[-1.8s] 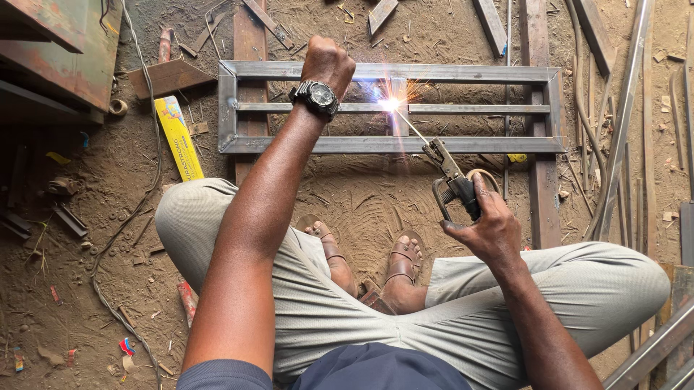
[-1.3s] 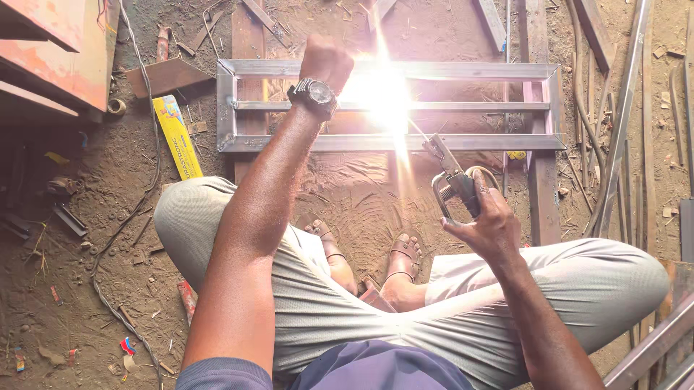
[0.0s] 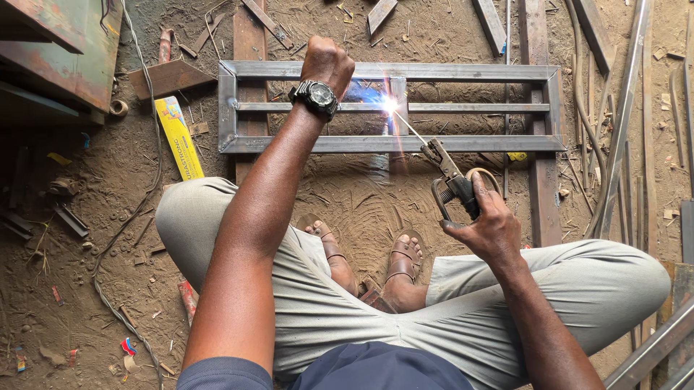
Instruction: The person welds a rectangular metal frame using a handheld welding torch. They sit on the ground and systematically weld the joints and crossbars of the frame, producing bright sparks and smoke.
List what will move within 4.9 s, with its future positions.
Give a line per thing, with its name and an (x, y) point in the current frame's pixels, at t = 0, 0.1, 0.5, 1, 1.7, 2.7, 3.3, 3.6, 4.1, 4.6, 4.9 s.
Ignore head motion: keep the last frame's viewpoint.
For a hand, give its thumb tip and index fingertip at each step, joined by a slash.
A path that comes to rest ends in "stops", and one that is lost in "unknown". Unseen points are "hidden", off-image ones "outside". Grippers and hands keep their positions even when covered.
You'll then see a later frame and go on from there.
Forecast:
welding electrode holder with rod: (454, 180) (455, 180) (455, 179) (470, 170) (469, 170) (498, 160) (492, 164) stops
right hand: (443, 225)/(478, 173) (443, 226)/(478, 174) (444, 225)/(478, 173) (449, 217)/(496, 168) (448, 217)/(494, 168) (471, 196)/(506, 167) (465, 201)/(503, 170) (465, 201)/(501, 169) (461, 200)/(509, 168) (461, 201)/(503, 170) (462, 201)/(503, 172)

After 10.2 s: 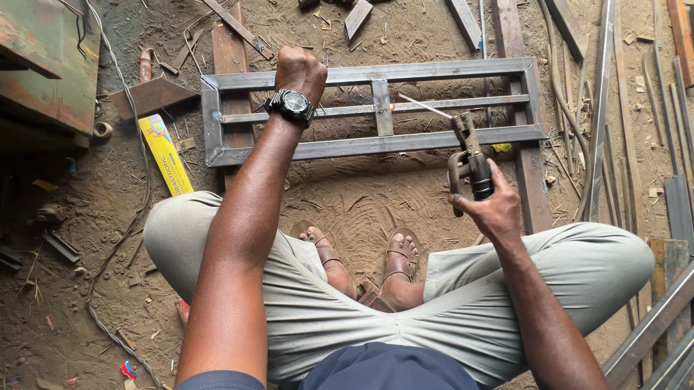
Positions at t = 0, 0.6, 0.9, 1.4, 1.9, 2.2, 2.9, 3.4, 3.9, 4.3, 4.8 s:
welding electrode holder with rod: (474, 156) (457, 163) (457, 162) (458, 162) (462, 160) (465, 159) (480, 158) (476, 173) (472, 174) stops
right hand: (452, 196)/(492, 160) (440, 205)/(477, 162) (440, 207)/(477, 162) (442, 206)/(476, 163) (442, 202)/(477, 162) (445, 200)/(473, 164) (478, 207)/(508, 153) (474, 218)/(496, 169) (472, 220)/(490, 171) stops

